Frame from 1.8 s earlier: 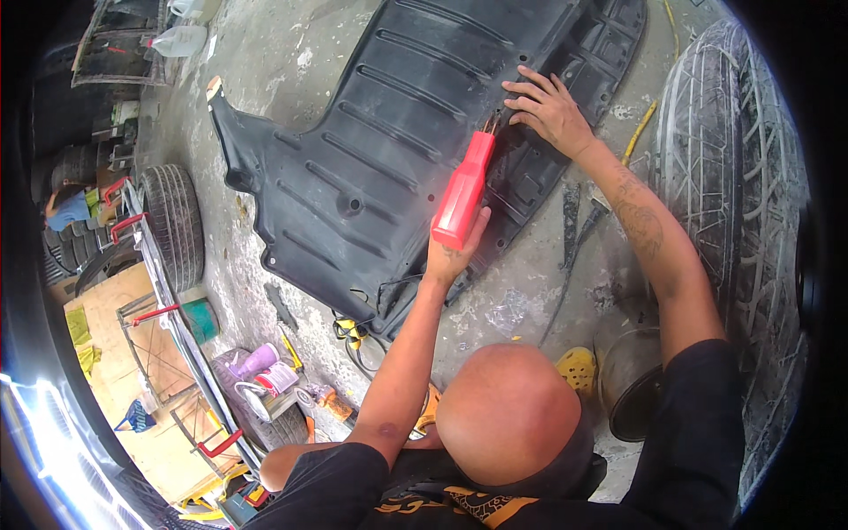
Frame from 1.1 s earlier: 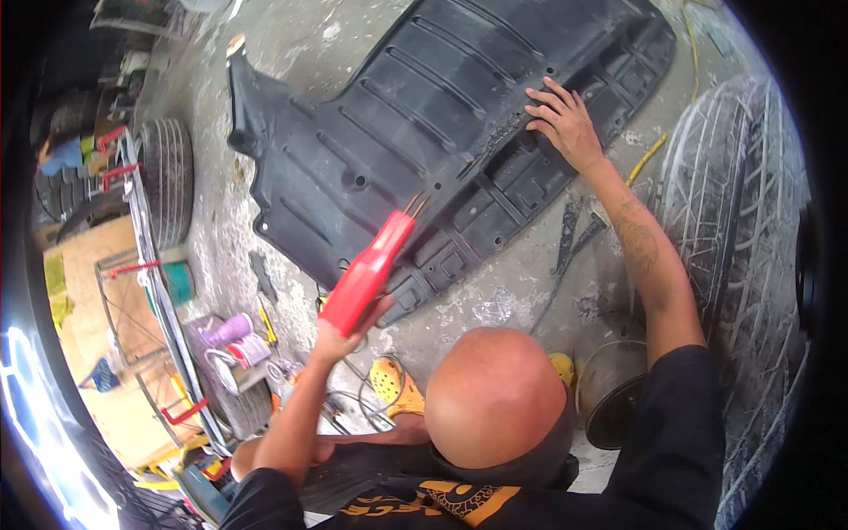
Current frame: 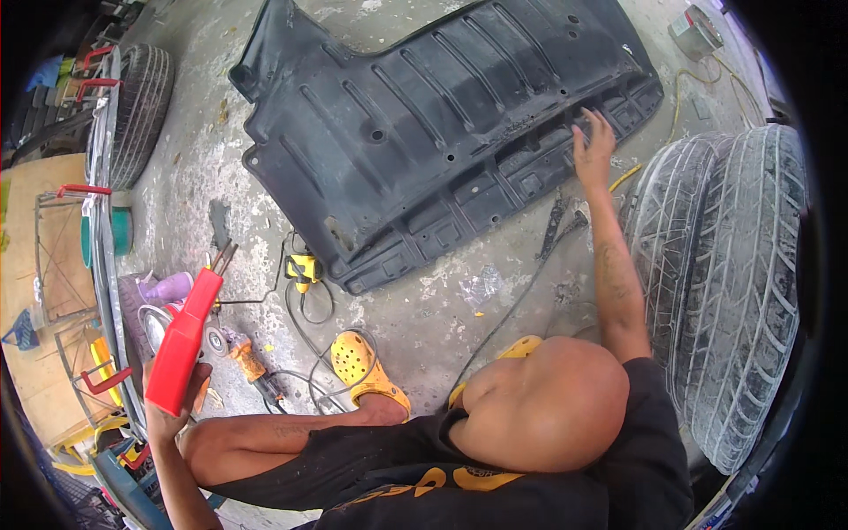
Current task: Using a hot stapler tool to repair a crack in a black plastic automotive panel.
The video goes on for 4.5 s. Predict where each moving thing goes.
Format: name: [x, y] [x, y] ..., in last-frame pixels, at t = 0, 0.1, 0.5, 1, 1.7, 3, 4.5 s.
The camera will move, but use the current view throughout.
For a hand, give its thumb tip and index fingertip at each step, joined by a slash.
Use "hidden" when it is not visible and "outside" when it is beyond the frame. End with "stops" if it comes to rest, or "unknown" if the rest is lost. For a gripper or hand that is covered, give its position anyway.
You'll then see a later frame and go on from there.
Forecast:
red hot stapler gun: [184, 339] [183, 336] [174, 310] [179, 292] [248, 235] [254, 258] [293, 266]
left hand: [203, 375]/[187, 355] [199, 368]/[183, 346] [191, 349]/[174, 328] [206, 310]/[202, 295] [275, 246]/[275, 245] [276, 281]/[275, 272] [307, 293]/[306, 280]
right hand: [574, 127]/[584, 107] [586, 137]/[607, 127] [515, 177]/[523, 172] [487, 240]/[484, 223] [440, 319]/[443, 311] [473, 308]/[471, 305] [444, 207]/[435, 196]

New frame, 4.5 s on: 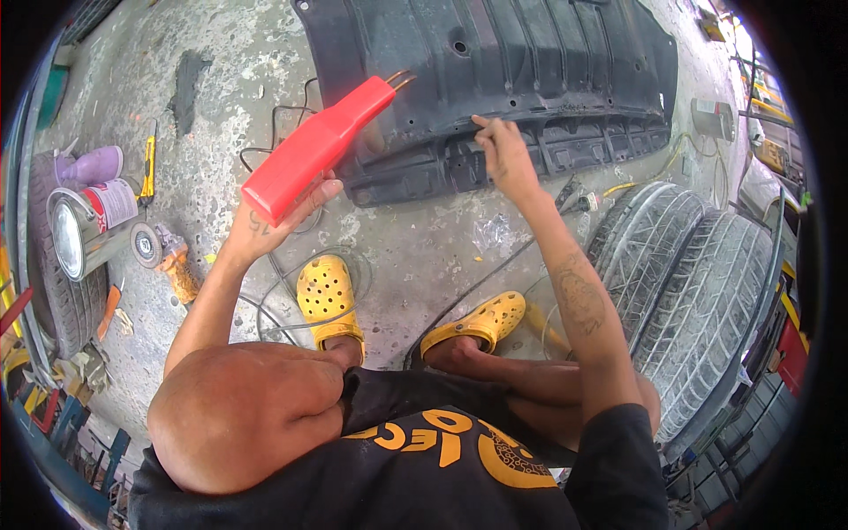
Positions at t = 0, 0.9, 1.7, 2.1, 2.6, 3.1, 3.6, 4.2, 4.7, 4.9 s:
red hot stapler gun: [317, 148] [354, 195] [315, 204] [313, 203] [319, 203] [318, 202] [315, 205] [306, 217] [305, 196] [303, 194]
left hand: [333, 189]/[324, 173] [356, 233]/[357, 208] [328, 239]/[326, 219] [323, 236]/[320, 215] [331, 238]/[325, 215] [333, 240]/[329, 216] [334, 241]/[327, 221] [313, 244]/[312, 225] [328, 242]/[327, 225] [328, 241]/[324, 229]
right hand: [483, 143]/[479, 129] [470, 134]/[463, 129] [469, 129]/[460, 130] [469, 132]/[459, 129] [476, 130]/[463, 129] [473, 135]/[460, 132] [471, 132]/[460, 127] [470, 139]/[459, 132] [485, 136]/[462, 119] [484, 134]/[466, 122]

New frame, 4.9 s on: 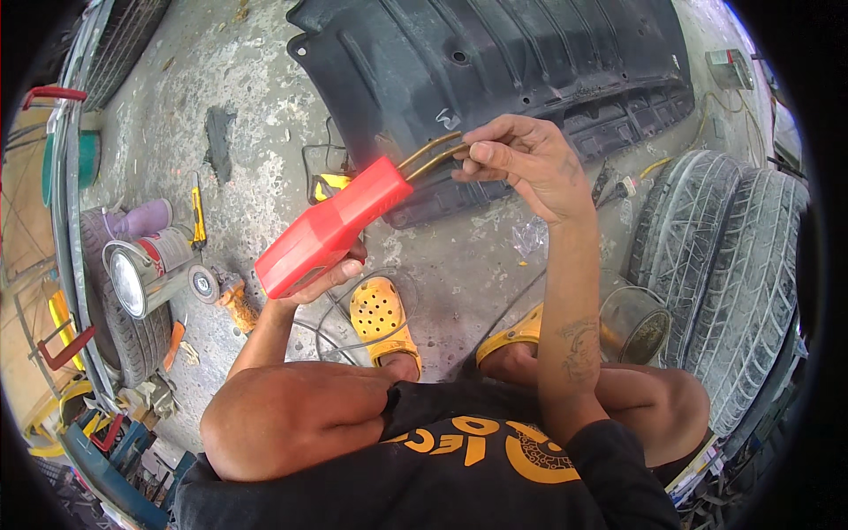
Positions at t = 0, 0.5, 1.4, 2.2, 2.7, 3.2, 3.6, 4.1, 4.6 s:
red hot stapler gun: [334, 227] [266, 193] [268, 195] [270, 190] [278, 190] [270, 197] [267, 198] [254, 188] [255, 181]
black plastic automotive panel: [504, 79] [504, 79] [504, 79] [504, 79] [497, 93] [483, 80] [482, 54] [533, 57] [533, 57]
left hand: [362, 266]/[358, 256] [297, 217]/[307, 215] [299, 218]/[307, 213] [303, 216]/[310, 211] [309, 215]/[315, 209] [302, 219]/[308, 215] [297, 220]/[303, 215] [285, 215]/[295, 208] [284, 201]/[295, 196]
right hand: [481, 145]/[464, 136] [432, 152]/[432, 141] [419, 164]/[423, 167] [404, 167]/[404, 164] [408, 165]/[405, 157] [420, 142]/[409, 130] [411, 123]/[407, 114] [382, 158]/[382, 158] [387, 145]/[384, 143]

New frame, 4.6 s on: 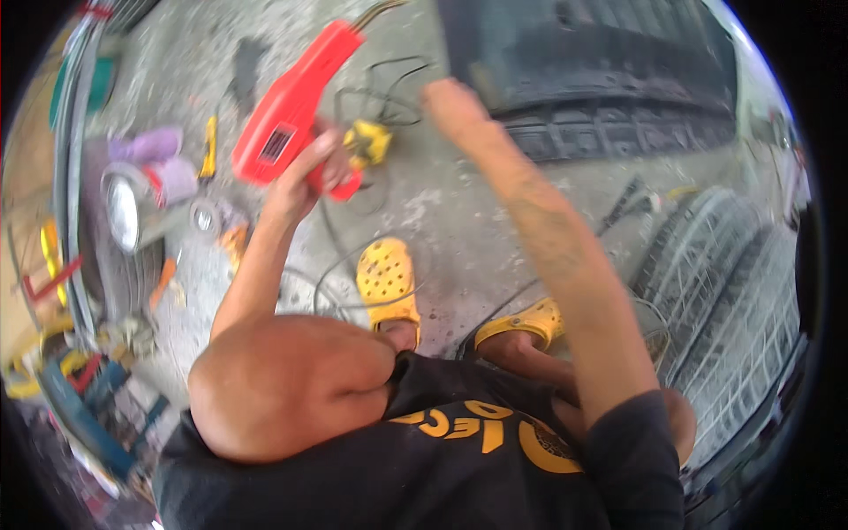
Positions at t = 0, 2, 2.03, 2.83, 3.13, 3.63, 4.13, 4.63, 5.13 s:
red hot stapler gun: [297, 106] [355, 144] [356, 144] [348, 143] [345, 144] [335, 155] [332, 157] [327, 170] [312, 176]
small metal wire staple: hidden hidden hidden hidden hidden [529, 96] [538, 99] [538, 111] [533, 120]
left hand: [326, 134]/[337, 132] [372, 191]/[377, 176] [370, 192]/[376, 175] [358, 196]/[377, 170] [357, 195]/[372, 179] [353, 209]/[360, 201] [355, 212]/[377, 179] [356, 232]/[351, 239] [352, 235]/[346, 231]
right hand: [434, 105]/[430, 102] [543, 95]/[532, 78] [542, 95]/[532, 78] [530, 97]/[526, 84] [528, 100]/[525, 86] [544, 112]/[542, 96] [546, 112]/[549, 98] [543, 126]/[557, 104] [537, 138]/[551, 116]

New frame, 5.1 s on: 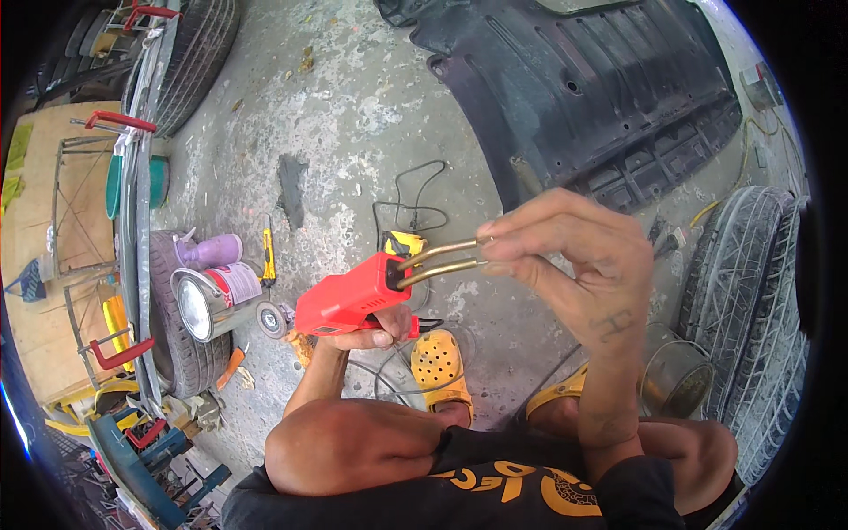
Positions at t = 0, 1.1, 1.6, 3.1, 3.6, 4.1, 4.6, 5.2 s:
red hot stapler gun: [352, 298] [353, 297] [352, 300] [353, 297] [342, 298] [336, 302] [336, 298] [362, 283]
small metal wire staple: [484, 250] [474, 258] [469, 271] [458, 275] [462, 273] [467, 289] [468, 273] [497, 177]
left hand: [389, 341]/[385, 338] [379, 354]/[389, 347] [375, 361]/[385, 357] [368, 354]/[379, 350] [364, 346]/[374, 344] [365, 343]/[372, 341] [363, 347]/[366, 343] [404, 321]/[397, 305]
right hand: [492, 261]/[493, 246] [481, 276]/[489, 257] [476, 288]/[486, 272] [472, 298]/[478, 284] [473, 295]/[479, 276] [476, 303]/[485, 288] [475, 296]/[486, 278] [553, 118]/[549, 104]

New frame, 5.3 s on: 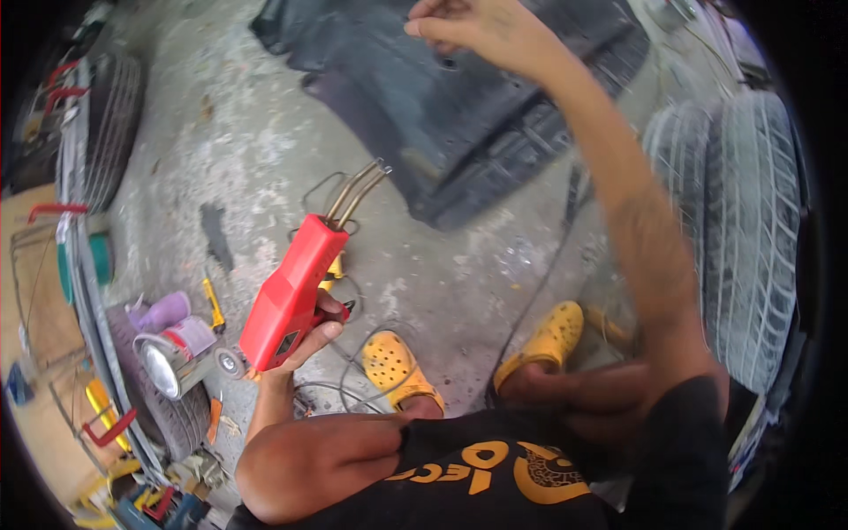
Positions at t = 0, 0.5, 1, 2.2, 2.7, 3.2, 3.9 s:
red hot stapler gun: [293, 294] [419, 191] [463, 166] [455, 123] [484, 123] [487, 121] [479, 122]
small metal wire staple: [384, 164] [488, 128] [513, 106] [520, 97] hidden hidden hidden
left hand: [341, 328]/[329, 306] [439, 231]/[432, 225] [491, 197]/[482, 195] [460, 155]/[453, 150] [484, 151]/[483, 141] [485, 149]/[486, 140] [476, 149]/[475, 141]
right hand: [426, 41]/[429, 36] [537, 126]/[539, 102] [552, 117]/[565, 106] [551, 108]/[557, 90] [539, 114]/[541, 92] stops

